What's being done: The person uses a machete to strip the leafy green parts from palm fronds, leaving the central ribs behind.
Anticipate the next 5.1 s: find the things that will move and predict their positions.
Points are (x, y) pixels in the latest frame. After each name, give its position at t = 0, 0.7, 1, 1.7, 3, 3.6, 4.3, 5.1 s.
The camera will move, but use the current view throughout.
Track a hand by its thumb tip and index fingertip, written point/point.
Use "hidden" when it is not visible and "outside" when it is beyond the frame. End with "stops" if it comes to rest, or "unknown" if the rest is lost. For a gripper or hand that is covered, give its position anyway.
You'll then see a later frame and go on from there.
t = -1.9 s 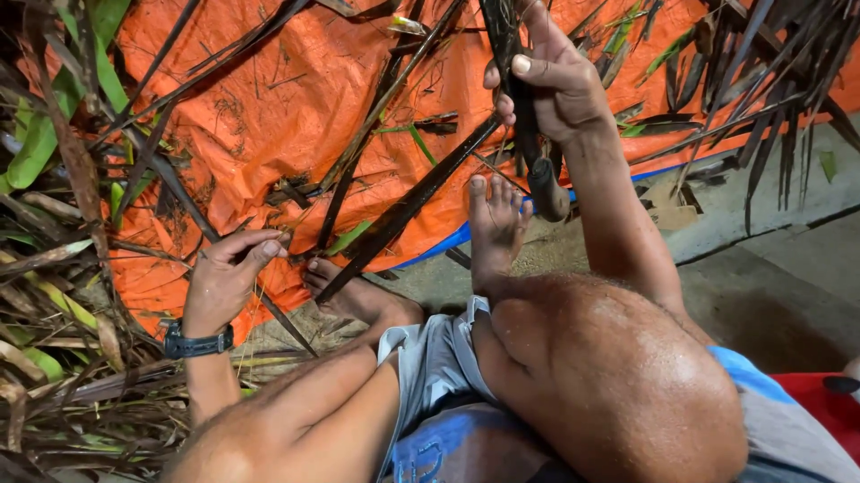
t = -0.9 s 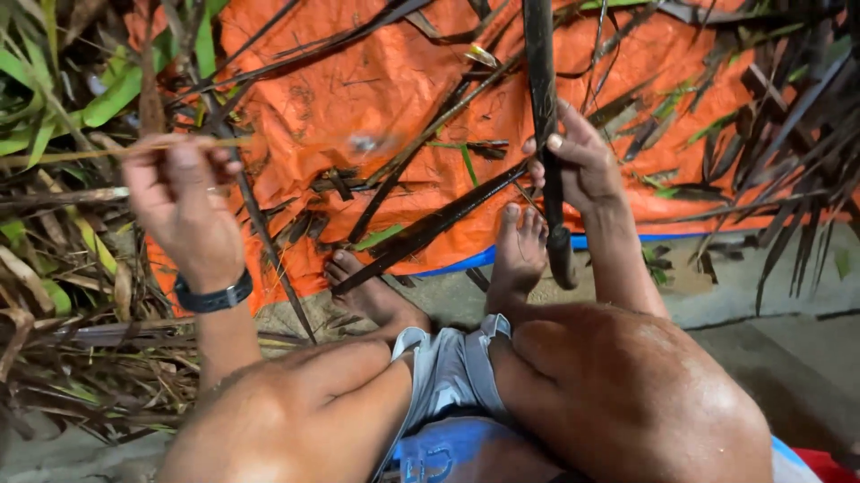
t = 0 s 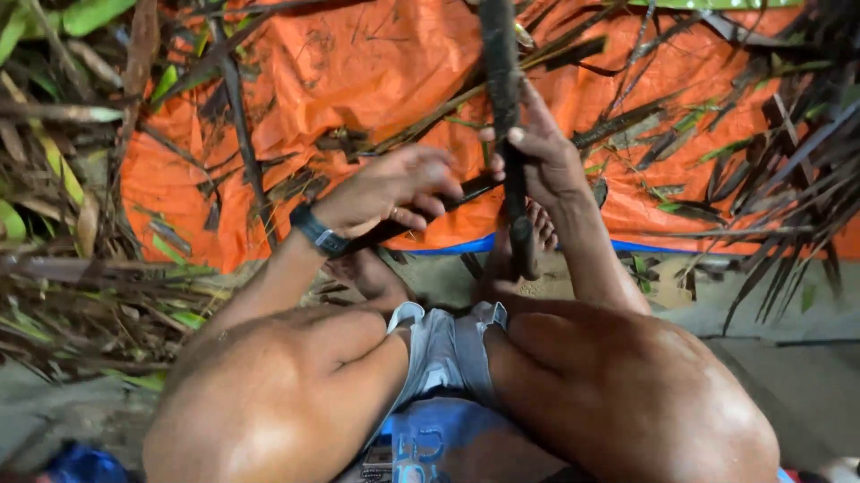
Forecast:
machete with dark handle: (505, 101) (490, 89) (449, 109) (530, 95) (437, 134) (496, 93) (453, 104) (462, 128)
thin yellow palm rib: (470, 127) (464, 112) (450, 128) (470, 121) (453, 138) (458, 134) (423, 146) (224, 220)
left hand: (442, 165)/(449, 159) (431, 136)/(437, 123) (440, 140)/(439, 143) (414, 132)/(414, 154) (418, 174)/(411, 182) (423, 143)/(422, 166) (413, 148)/(423, 162) (246, 234)/(228, 220)
right hand: (511, 137)/(518, 78) (498, 142)/(502, 86) (472, 163)/(472, 105) (528, 122)/(522, 83) (476, 174)/(460, 123) (508, 132)/(494, 79) (474, 150)/(464, 106) (475, 157)/(474, 114)

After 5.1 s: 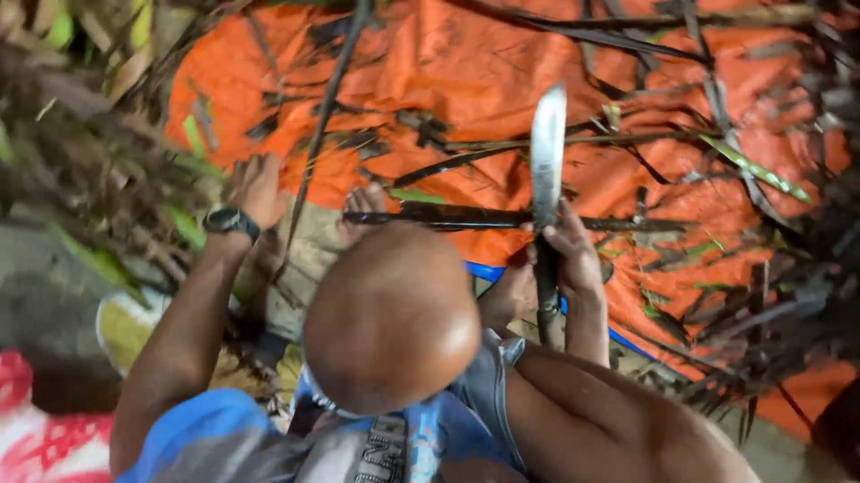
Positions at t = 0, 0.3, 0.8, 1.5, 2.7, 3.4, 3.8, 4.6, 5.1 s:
machete with dark handle: (546, 201) (555, 204) (559, 198) (568, 188) (583, 195) (618, 225) (544, 206) (549, 201) (564, 169)
thin yellow palm rib: (275, 168) (299, 145) (327, 70) (363, 115) stops
green and brown palm leaflet: hidden hidden hidden hidden hidden (679, 84) (725, 173) (691, 157) (714, 141)
left hand: (286, 189)/(278, 169) (298, 174)/(287, 166) (310, 118)/(300, 125) unknown
right hand: (547, 231)/(560, 194) (554, 229)/(566, 194) (558, 226)/(570, 192) (564, 193)/(561, 191) (586, 200)/(575, 196) (629, 231)/(630, 201) (556, 214)/(548, 198) (565, 227)/(558, 191) (584, 196)/(584, 167)

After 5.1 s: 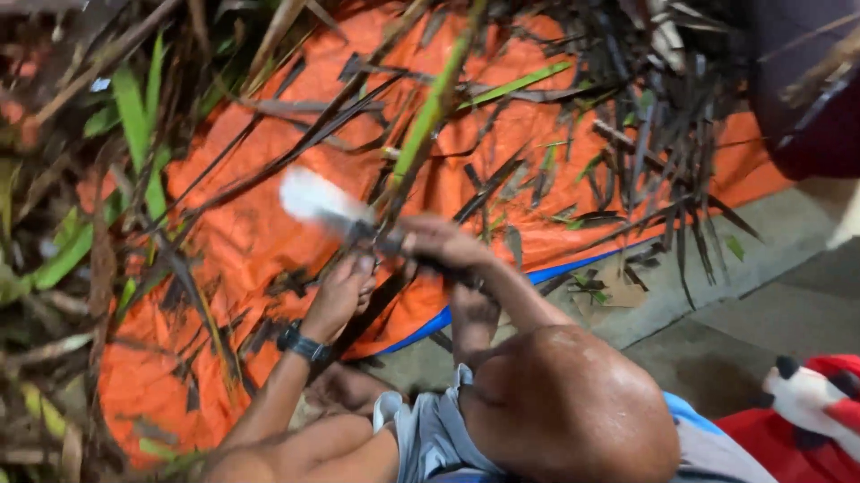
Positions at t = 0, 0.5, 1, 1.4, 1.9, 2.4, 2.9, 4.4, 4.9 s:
machete with dark handle: (370, 232) (388, 226) (346, 252) (353, 245) (409, 227) (404, 227) (392, 233) (451, 209) (421, 221)
green and brown palm leaflet: (423, 127) (392, 191) (379, 192) (376, 194) (397, 210) (396, 225) (401, 227) (434, 200) (387, 213)
left hand: (368, 260)/(378, 271) (344, 252)/(349, 265) (341, 269)/(328, 273) (339, 277)/(321, 296) (352, 267)/(359, 282) (350, 270)/(353, 280) (344, 265)/(350, 280) (325, 282)/(339, 282) (325, 292)/(337, 300)
right hand: (399, 234)/(383, 214) (391, 234)/(376, 206) (385, 266)/(361, 242) (397, 255)/(371, 233) (413, 237)/(397, 202) (406, 237)/(392, 211) (406, 253)/(386, 220) (447, 192)/(442, 170) (424, 235)/(408, 192)

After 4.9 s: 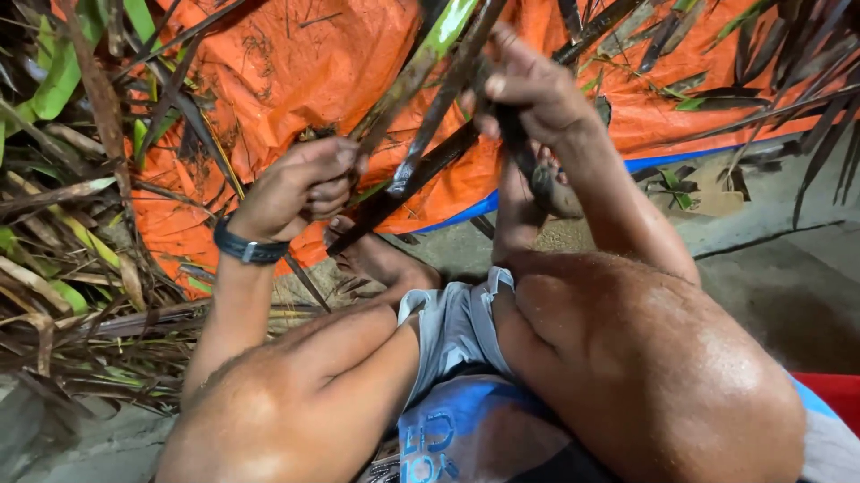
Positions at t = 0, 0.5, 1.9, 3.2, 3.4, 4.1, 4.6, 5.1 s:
machete with dark handle: (486, 67) (564, 39) (583, 33) (531, 9) (433, 46) (546, 29) (419, 92) (514, 63)
green and brown palm leaflet: (441, 47) (567, 52) (601, 48) (547, 4) (462, 18) (517, 20) (487, 69) (512, 63)
left hand: (348, 158)/(363, 170) (313, 158)/(334, 163) (311, 162)/(332, 170) (320, 186)/(339, 204) (366, 127)/(379, 145) (348, 140)/(353, 162) (359, 128)/(370, 145) (353, 135)/(368, 148)
right hand: (488, 91)/(475, 15) (519, 331)/(493, 255) (593, 11)/outside (541, 40)/outside (476, 96)/(444, 34) (534, 29)/outside (463, 131)/(431, 70) (516, 70)/(508, 30)

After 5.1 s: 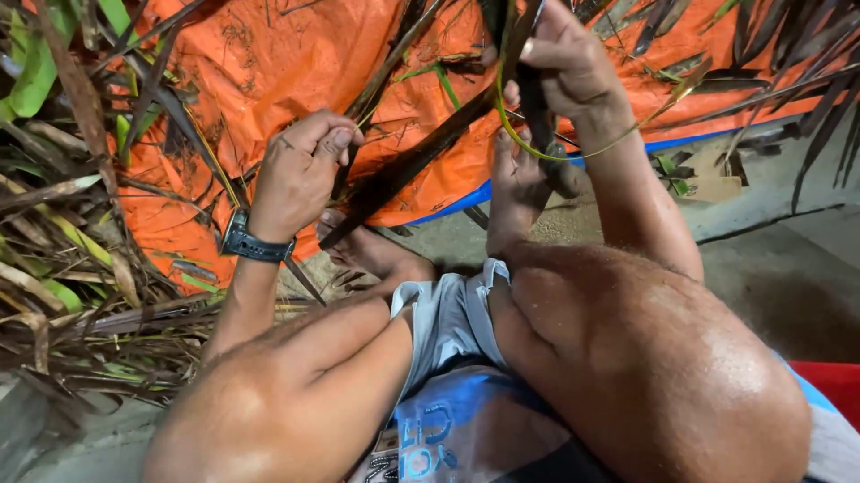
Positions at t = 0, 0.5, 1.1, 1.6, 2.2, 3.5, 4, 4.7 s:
machete with dark handle: (513, 47) (527, 47) (413, 99) (516, 60) (489, 65) hidden (416, 83) outside
green and brown palm leaflet: (511, 47) (537, 54) (483, 71) (519, 67) (505, 66) (590, 31) (420, 100) (560, 18)
left hand: (344, 128)/(360, 142) (335, 133)/(350, 146) (367, 148)/(367, 173) (351, 146)/(362, 168) (356, 162)/(362, 188) (249, 215)/(265, 224) (315, 169)/(330, 176) (250, 193)/(273, 203)
right hand: (516, 54)/(506, 11) (525, 62)/(518, 8) (459, 125)/(415, 86) (513, 77)/(498, 66) (507, 93)/(478, 46) unknown

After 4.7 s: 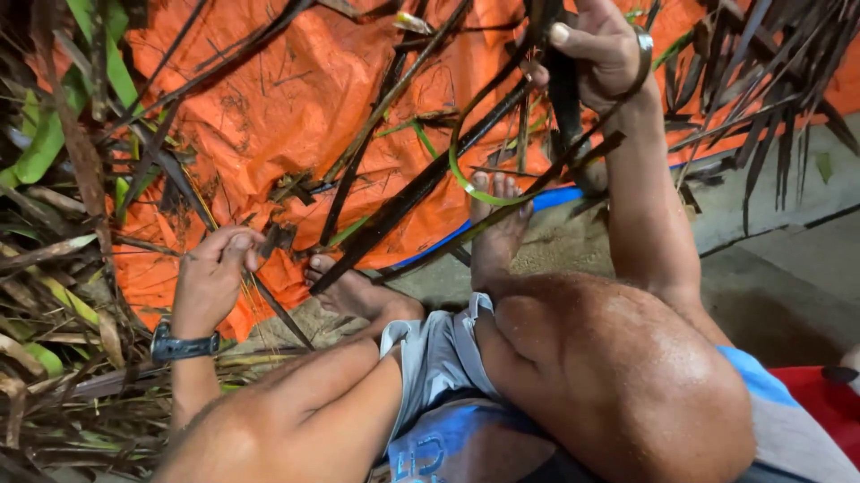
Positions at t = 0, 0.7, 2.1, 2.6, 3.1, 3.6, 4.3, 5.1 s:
machete with dark handle: (554, 34) outside (384, 147) (371, 153) (399, 105) (437, 72) (352, 165) (351, 178)
green and brown palm leaflet: (504, 74) (349, 64) (400, 103) (444, 131) (411, 101) (405, 40) (395, 95) (393, 95)
left hand: (241, 234)/(262, 243) outside (301, 182)/(314, 176) (361, 161)/(369, 179) (343, 179)/(359, 191) (292, 198)/(303, 199) (312, 177)/(334, 196) (321, 176)/(327, 198)
right hand: (553, 39)/outside (414, 77)/(407, 20) (401, 165)/(386, 123) (391, 171)/(376, 130) (406, 118)/(400, 65) (434, 76)/(439, 26) (363, 174)/(338, 133) (359, 185)/(334, 149)

